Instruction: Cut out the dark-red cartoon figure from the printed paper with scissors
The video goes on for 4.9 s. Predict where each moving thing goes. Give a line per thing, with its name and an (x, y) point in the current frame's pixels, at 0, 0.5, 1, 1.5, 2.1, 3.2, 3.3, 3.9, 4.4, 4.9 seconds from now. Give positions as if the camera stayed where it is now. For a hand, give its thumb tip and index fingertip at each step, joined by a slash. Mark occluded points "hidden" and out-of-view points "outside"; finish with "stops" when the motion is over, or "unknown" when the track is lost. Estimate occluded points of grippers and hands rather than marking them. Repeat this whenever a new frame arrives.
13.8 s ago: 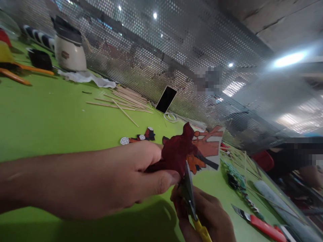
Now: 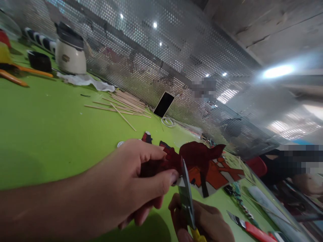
printed paper with dark-red cartoon figure: (200, 161) (179, 130) (176, 145) (173, 175) (175, 179) (166, 163) (166, 163) (164, 150) (160, 141) (164, 140)
scissors with yellow and red handles: hidden (186, 199) (165, 186) (172, 196) (172, 196) (172, 196) (172, 196) (164, 185) (187, 162) (196, 196)
left hand: (177, 180)/(163, 195) (165, 148)/(156, 162) (176, 166)/(165, 182) (185, 208)/(177, 222) (193, 198)/(163, 230) (172, 188)/(156, 200) (172, 187)/(156, 197) (172, 171)/(158, 180) (178, 163)/(161, 174) (189, 170)/(164, 174)

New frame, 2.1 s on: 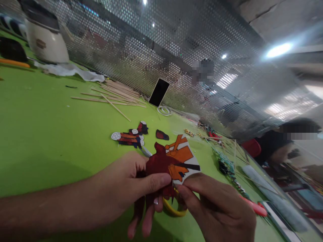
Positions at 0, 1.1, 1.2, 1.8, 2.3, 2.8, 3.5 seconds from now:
printed paper with dark-red cartoon figure: (169, 163) (160, 150) (161, 149) (158, 137) (152, 127) (155, 125) (163, 145)
scissors with yellow and red handles: (171, 202) (171, 202) (171, 202) (161, 170) (183, 147) (190, 178) (180, 185)
left hand: (185, 179)/(158, 209) (167, 171)/(152, 183) (166, 171)/(152, 181) (166, 156)/(153, 165) (171, 148)/(155, 159) (181, 153)/(157, 159) (180, 164)/(166, 178)

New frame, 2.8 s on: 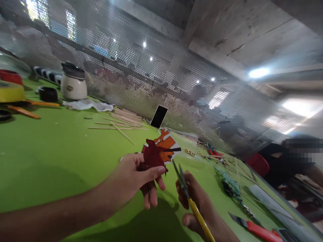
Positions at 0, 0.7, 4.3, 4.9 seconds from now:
printed paper with dark-red cartoon figure: (158, 152) (166, 167) (171, 175) (169, 177)
scissors with yellow and red handles: (188, 196) (183, 206) (189, 219) (189, 220)
left hand: (179, 174)/(161, 181) (180, 184)/(170, 200) (180, 185)/(177, 196) (178, 169)/(174, 194)
right hand: (187, 225)/(173, 183) (169, 216)/(166, 192) (175, 223)/(171, 201) (175, 234)/(176, 193)

